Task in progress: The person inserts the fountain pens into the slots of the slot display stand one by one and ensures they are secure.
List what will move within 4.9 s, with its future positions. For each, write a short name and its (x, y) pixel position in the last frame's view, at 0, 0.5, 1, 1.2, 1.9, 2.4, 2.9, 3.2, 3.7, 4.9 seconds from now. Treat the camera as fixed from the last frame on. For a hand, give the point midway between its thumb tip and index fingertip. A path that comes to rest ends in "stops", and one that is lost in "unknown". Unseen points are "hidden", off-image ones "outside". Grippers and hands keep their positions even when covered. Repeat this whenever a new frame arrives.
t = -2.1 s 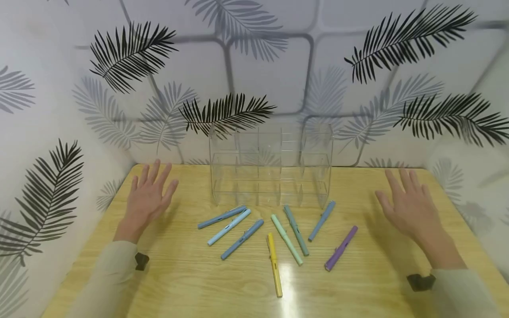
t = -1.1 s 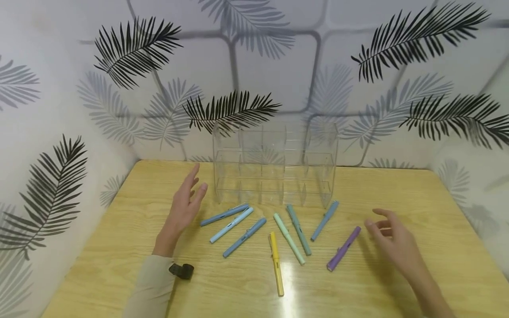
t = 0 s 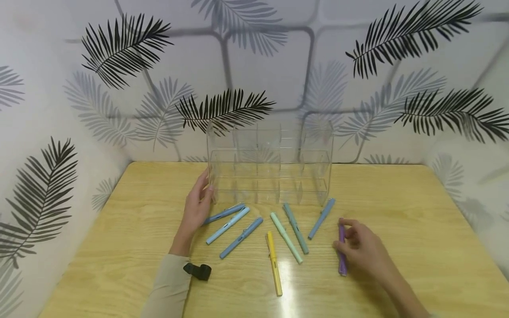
purple fountain pen: (343, 249) (344, 239) (347, 235) (345, 234) (334, 220) (327, 209) (325, 202) (316, 194) (301, 176) (270, 103)
right hand: (331, 227) (334, 231) (338, 223) (334, 222) (328, 215) (328, 203) (325, 188) (317, 179) (306, 157) (281, 89)

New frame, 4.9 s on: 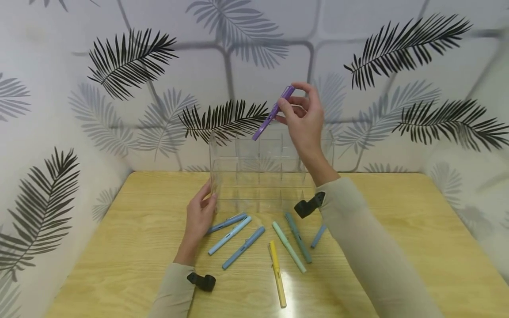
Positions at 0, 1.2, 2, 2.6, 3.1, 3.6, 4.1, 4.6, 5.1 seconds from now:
purple fountain pen: (274, 112) (255, 132) stops
right hand: (283, 99) (264, 115) (269, 121) (280, 113) (303, 122) (325, 147) (339, 176) (334, 195) (329, 204)

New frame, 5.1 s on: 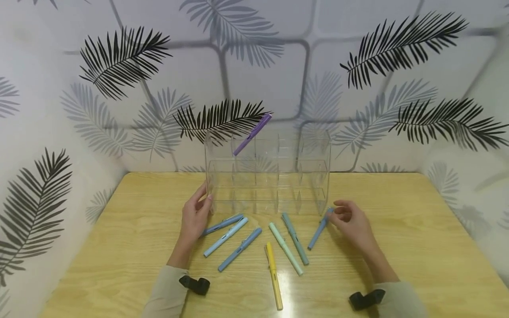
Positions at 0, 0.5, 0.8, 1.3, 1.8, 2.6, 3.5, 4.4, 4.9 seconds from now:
blue fountain pen: (321, 228) (325, 230) (331, 232) (338, 230) (341, 227) (357, 207) (341, 198) (313, 146) (309, 124)
right hand: (326, 204) (321, 208) (323, 209) (324, 212) (327, 210) (349, 187) (340, 173) (323, 127) (320, 110)

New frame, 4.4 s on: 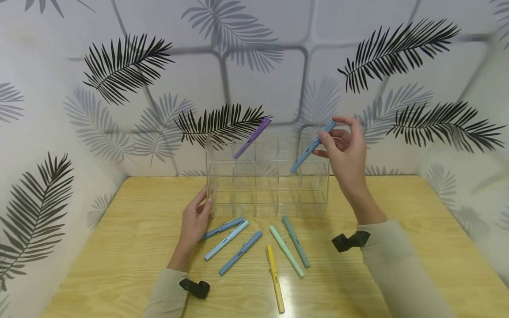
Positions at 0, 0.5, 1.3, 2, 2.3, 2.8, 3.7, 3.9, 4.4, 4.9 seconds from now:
blue fountain pen: (313, 147) (308, 126) (288, 124) (277, 134) (275, 137) stops
right hand: (322, 130) (319, 113) (299, 112) (286, 121) (285, 123) (287, 125) (294, 119) (303, 117) (320, 143) (318, 181)

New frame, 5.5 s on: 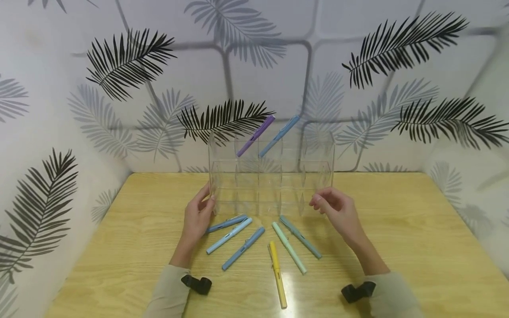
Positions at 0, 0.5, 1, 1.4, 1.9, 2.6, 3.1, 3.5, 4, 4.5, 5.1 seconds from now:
teal green fountain pen: (301, 237) (301, 237) (301, 237) (300, 237) (302, 231) (305, 218) (314, 209) (317, 195) (323, 169) (322, 145) (324, 120)
right hand: (312, 195) (305, 205) (295, 219) (291, 224) (294, 221) (295, 207) (303, 197) (308, 180) (320, 147) (325, 125) (332, 107)

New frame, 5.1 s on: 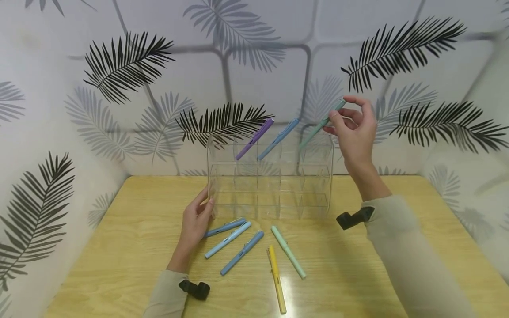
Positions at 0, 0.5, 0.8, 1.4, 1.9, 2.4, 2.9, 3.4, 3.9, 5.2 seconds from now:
teal green fountain pen: (323, 124) (314, 122) (306, 130) (302, 138) stops
right hand: (331, 110) (325, 109) (316, 116) (312, 123) (313, 124) (320, 119) (337, 123) (326, 160) (312, 189) (279, 226)

